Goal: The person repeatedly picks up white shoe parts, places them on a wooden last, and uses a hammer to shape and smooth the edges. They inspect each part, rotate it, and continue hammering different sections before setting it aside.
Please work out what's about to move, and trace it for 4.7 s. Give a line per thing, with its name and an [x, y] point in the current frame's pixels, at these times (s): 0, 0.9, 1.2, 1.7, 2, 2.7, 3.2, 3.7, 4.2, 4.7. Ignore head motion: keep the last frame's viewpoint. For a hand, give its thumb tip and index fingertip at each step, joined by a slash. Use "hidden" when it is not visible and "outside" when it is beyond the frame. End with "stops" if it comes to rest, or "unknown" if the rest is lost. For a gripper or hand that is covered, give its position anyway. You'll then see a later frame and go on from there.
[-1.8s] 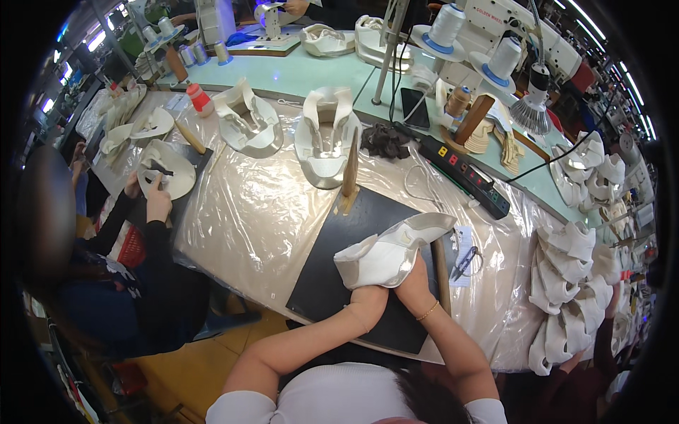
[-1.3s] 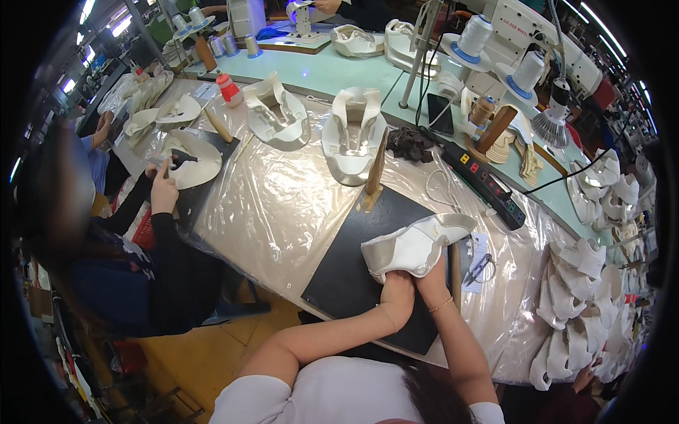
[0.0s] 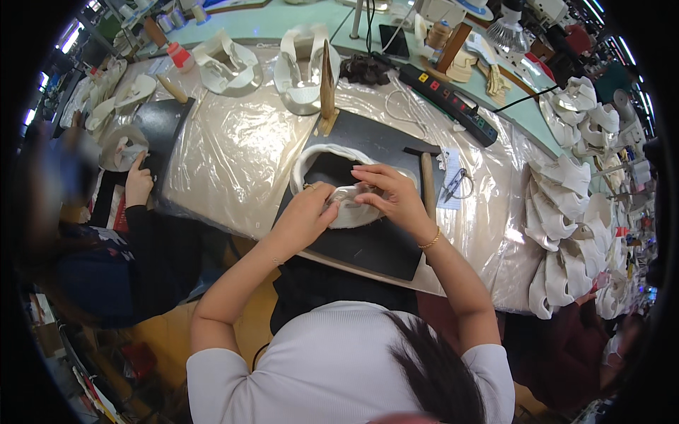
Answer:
white shoe upper: [350, 196] [351, 173] [346, 191] [361, 149] [359, 149] [368, 162] [337, 152] [369, 134] [388, 133] [422, 126]
wooden-handled hammer: [428, 180] [428, 180] [428, 180] [428, 180] [428, 180] [428, 180] [428, 180] [430, 193] [448, 180] [433, 196]
left hand: [335, 205]/[330, 200] [337, 217]/[332, 212] [338, 209]/[336, 196] [364, 180]/[360, 147] [374, 208]/[368, 170] [378, 227]/[372, 206] [311, 163]/[308, 142] [351, 119]/[353, 107] [382, 123]/[379, 106] [435, 135]/[415, 109]
right hand: [356, 198]/[353, 174] [347, 213]/[348, 203] [361, 199]/[369, 178] [364, 201]/[370, 189] [374, 195]/[377, 193] [384, 209]/[383, 203] [368, 224]/[356, 215] [414, 184]/[429, 155] [441, 172]/[444, 156] [395, 179]/[394, 164]

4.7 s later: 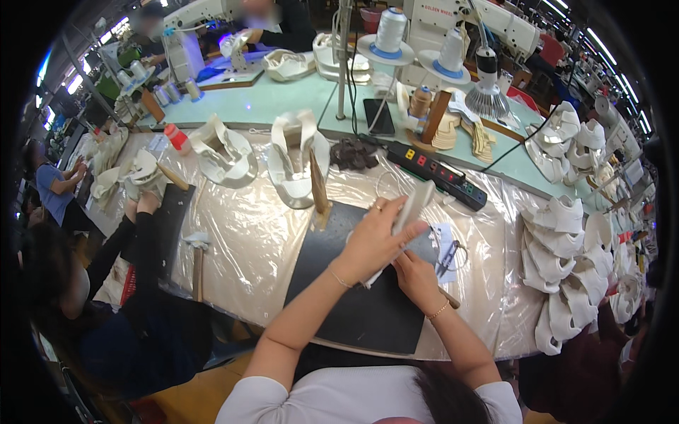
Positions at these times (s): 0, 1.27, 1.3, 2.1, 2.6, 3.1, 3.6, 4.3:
white shoe upper: [410, 217] [399, 242] [400, 242] [406, 242] stops
wooden-handled hammer: [426, 278] [430, 280] [433, 283] [437, 287] [439, 288] [436, 286] [434, 287] hidden
left hand: [422, 227]/[403, 198] [348, 206]/[353, 202] [342, 207]/[345, 201] [244, 415]/[315, 423] outside outside outside outside
right hand: [391, 263]/[389, 248] [399, 265]/[404, 262] [399, 265]/[404, 262] [403, 265]/[411, 271] [404, 266]/[408, 267] [402, 267]/[408, 269] [401, 268]/[404, 264] [399, 268]/[404, 265]

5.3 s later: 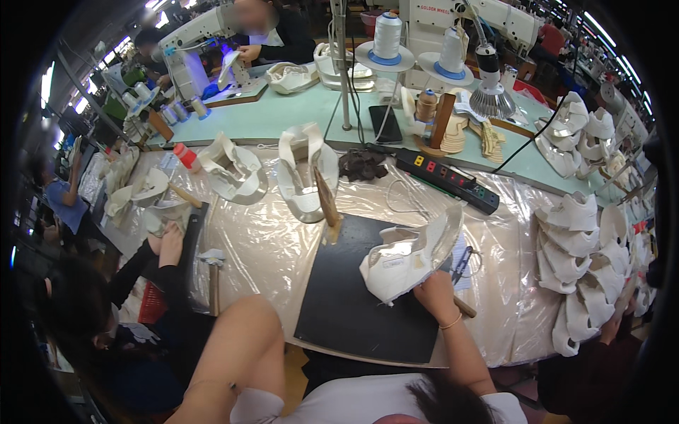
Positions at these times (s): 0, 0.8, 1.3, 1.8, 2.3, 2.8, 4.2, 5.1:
white shoe upper: [411, 258] [423, 258] [424, 263] [429, 268] [431, 267] [429, 267] [424, 268] [445, 260]
wooden-handled hammer: [446, 295] [455, 297] stops

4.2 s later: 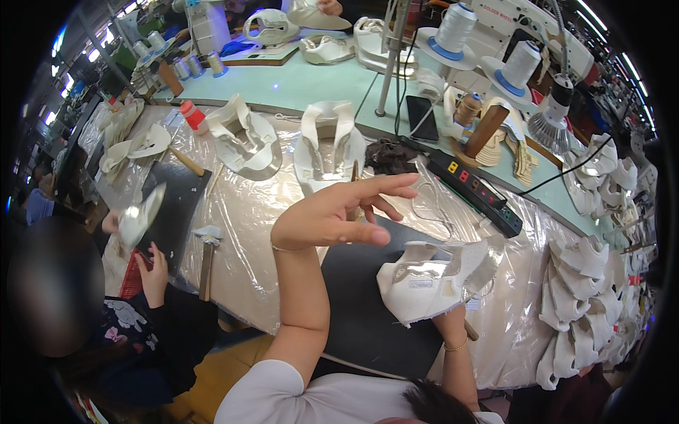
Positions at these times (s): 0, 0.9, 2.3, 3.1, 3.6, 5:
white shoe upper: [435, 280] [462, 280] [461, 256] [432, 267] [433, 267] [453, 278]
wooden-handled hammer: [460, 320] [459, 318] [466, 311] [450, 314] [454, 293] [458, 326]
left hand: [382, 251]/[411, 175] [461, 318]/[471, 249] [465, 258]/[469, 232] [428, 292]/[437, 234] [424, 296]/[437, 245] [438, 312]/[452, 262]
right hand: [423, 299]/[429, 284] [425, 300]/[427, 286] [441, 284]/[444, 262] [425, 290]/[423, 268] [438, 287]/[443, 265] [424, 294]/[431, 277]

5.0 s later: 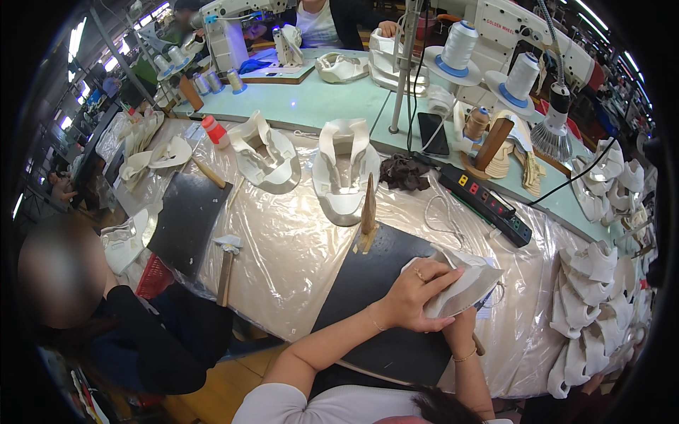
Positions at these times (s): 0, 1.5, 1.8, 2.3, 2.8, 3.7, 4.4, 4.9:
white shoe upper: [463, 284] [446, 264] [420, 279] [398, 287] [431, 282] [423, 282] [412, 271] [409, 265]
wooden-handled hammer: [469, 334] [455, 308] [448, 310] [441, 319] [454, 315] [465, 316] [443, 322] [444, 299]
left hand: [448, 318]/[461, 268] [434, 278]/[438, 236] [403, 315]/[410, 257] [382, 342]/[382, 282] [415, 319]/[422, 273] [457, 246]/[437, 247] [454, 226]/[430, 242] [448, 217]/[433, 233]
right hand: [436, 303]/[443, 286] [441, 288]/[445, 264] [428, 294]/[430, 270] [416, 307]/[416, 284] [430, 300]/[432, 277] [445, 308]/[452, 286] [421, 310]/[419, 287] [426, 287]/[426, 265]

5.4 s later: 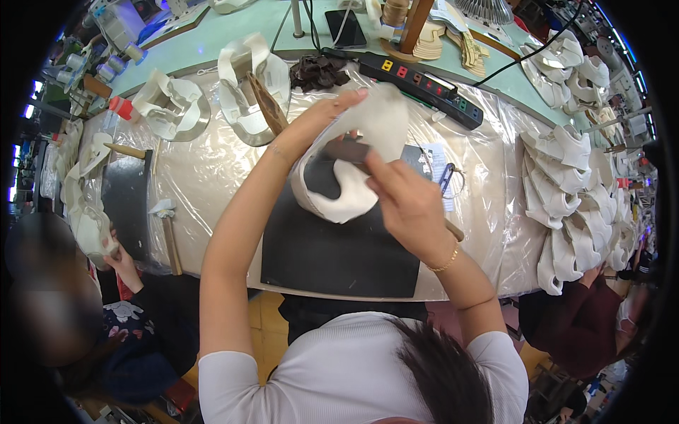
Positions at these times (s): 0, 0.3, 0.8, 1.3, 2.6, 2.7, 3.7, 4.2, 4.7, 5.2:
white shoe upper: [350, 154] [360, 139] [330, 179] [305, 244] [311, 261] [311, 261] [315, 255] [319, 265] [290, 163] [311, 174]
wooden-handled hammer: [395, 185] [407, 203] [383, 209] [371, 249] [370, 263] [372, 267] [380, 265] [369, 265] [425, 212] [424, 217]
left hand: [360, 93]/[366, 115] [341, 104]/[351, 115] [300, 213]/[298, 152] [313, 297]/[286, 251] [330, 306]/[301, 287] [329, 306]/[300, 286] [324, 291]/[317, 280] [319, 297]/[323, 302] [320, 183]/[286, 142] [343, 220]/[298, 161]
right hand: [369, 186]/[360, 151] [379, 187]/[367, 159] [360, 200]/[349, 171] [348, 244]/[333, 217] [351, 255]/[335, 231] [351, 254]/[335, 231] [352, 257]/[337, 231] [345, 263]/[325, 240] [403, 202]/[402, 183] [376, 235]/[378, 210]

